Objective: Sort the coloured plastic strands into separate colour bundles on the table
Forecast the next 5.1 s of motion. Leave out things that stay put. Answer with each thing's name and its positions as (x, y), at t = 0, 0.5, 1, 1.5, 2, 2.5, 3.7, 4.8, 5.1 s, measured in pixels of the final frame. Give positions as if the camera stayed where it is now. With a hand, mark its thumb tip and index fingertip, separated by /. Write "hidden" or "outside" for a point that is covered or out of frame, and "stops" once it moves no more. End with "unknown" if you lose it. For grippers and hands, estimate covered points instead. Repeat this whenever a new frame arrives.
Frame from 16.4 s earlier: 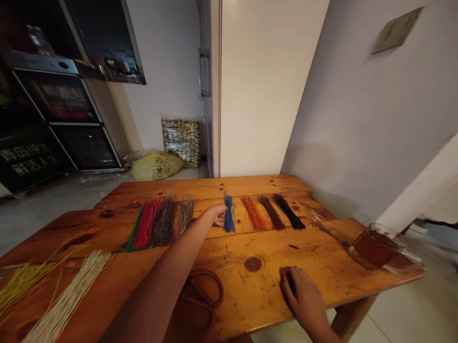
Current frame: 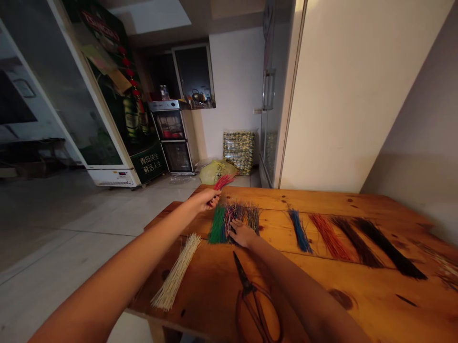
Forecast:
red strand bundle: (217, 191) (283, 236) (323, 266) (327, 266) (303, 271) (298, 269) (308, 265) (284, 279) (289, 298)
green plastic strand: hidden hidden hidden hidden hidden hidden hidden (281, 258) (294, 273)
left hand: (223, 190)/(224, 194) (282, 259)/(278, 245) (281, 274)/(285, 274) (298, 272)/(286, 248) (317, 279)/(312, 265) (309, 275)/(312, 275) (334, 288)/(314, 274) (297, 267)/(288, 281) (308, 297)/(297, 305)
right hand: (228, 231)/(228, 223) (273, 232)/(267, 226) (321, 244)/(328, 261) (303, 259)/(308, 265) (287, 271)/(289, 270) (303, 294)/(301, 269) (363, 262)/(348, 264) (308, 281)/(304, 276) (297, 279)/(294, 280)

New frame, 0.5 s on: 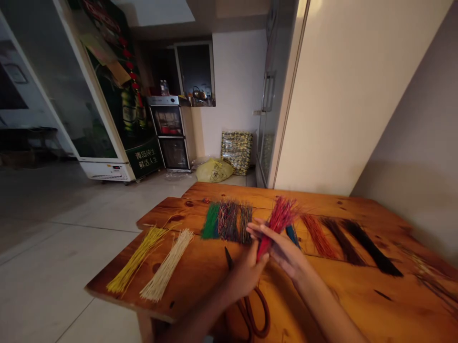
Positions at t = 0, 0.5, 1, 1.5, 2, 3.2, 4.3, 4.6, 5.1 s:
red strand bundle: (273, 232) (307, 260) (311, 261) (289, 265) (286, 264) (295, 260) (271, 272) (274, 289) (275, 293)
green plastic strand: hidden hidden hidden hidden hidden hidden (269, 252) (281, 266) (285, 267)
left hand: (270, 254)/(268, 241) (269, 268)/(273, 267) (284, 265)/(274, 244) (302, 272)/(298, 260) (295, 269)/(298, 269) (317, 281)/(300, 269) (284, 260)/(275, 274) (291, 288)/(282, 296) (293, 291)/(282, 301)
right hand: (263, 228)/(258, 222) (307, 239)/(313, 256) (290, 253)/(294, 260) (275, 266)/(277, 265) (288, 287)/(288, 264) (345, 258)/(332, 260) (293, 274)/(290, 270) (283, 272)/(281, 274) (285, 273)/(286, 283)

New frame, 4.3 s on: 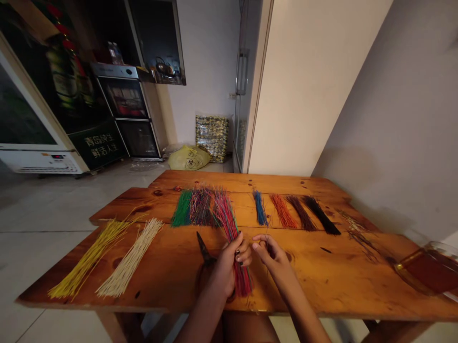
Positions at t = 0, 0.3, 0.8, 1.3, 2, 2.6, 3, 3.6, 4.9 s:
red strand bundle: (235, 246) (237, 260) (238, 263) (236, 266) (239, 267) (235, 264) (192, 265) (193, 251) (244, 232)
green plastic strand: (234, 229) (245, 240) (249, 239) (247, 242) (250, 246) (256, 244) (237, 207) (220, 202) hidden
left hand: (246, 234)/(239, 248) (252, 256)/(244, 265) (253, 258)/(245, 269) (250, 256)/(246, 270) (254, 261)/(249, 274) (248, 253)/(249, 255) (202, 259)/(206, 266) (205, 243)/(208, 250) (234, 235)/(236, 242)
right hand: (255, 244)/(254, 241) (246, 244)/(245, 246) (248, 244)/(249, 253) (247, 246)/(247, 254) (247, 243)/(251, 252) (264, 227)/(263, 234) (243, 181)/(238, 188) (223, 192)/(219, 196) (241, 221)/(240, 224)

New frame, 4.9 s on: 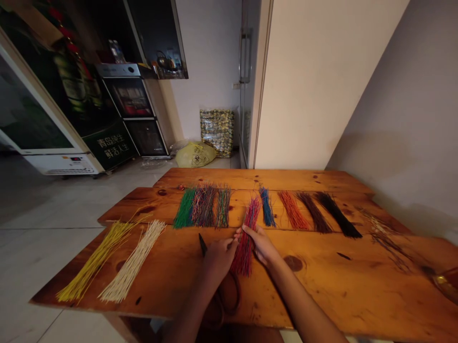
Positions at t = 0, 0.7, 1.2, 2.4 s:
green plastic strand: (240, 233) (219, 211) hidden hidden
left hand: (236, 240)/(239, 247) (215, 207)/(219, 208) unknown

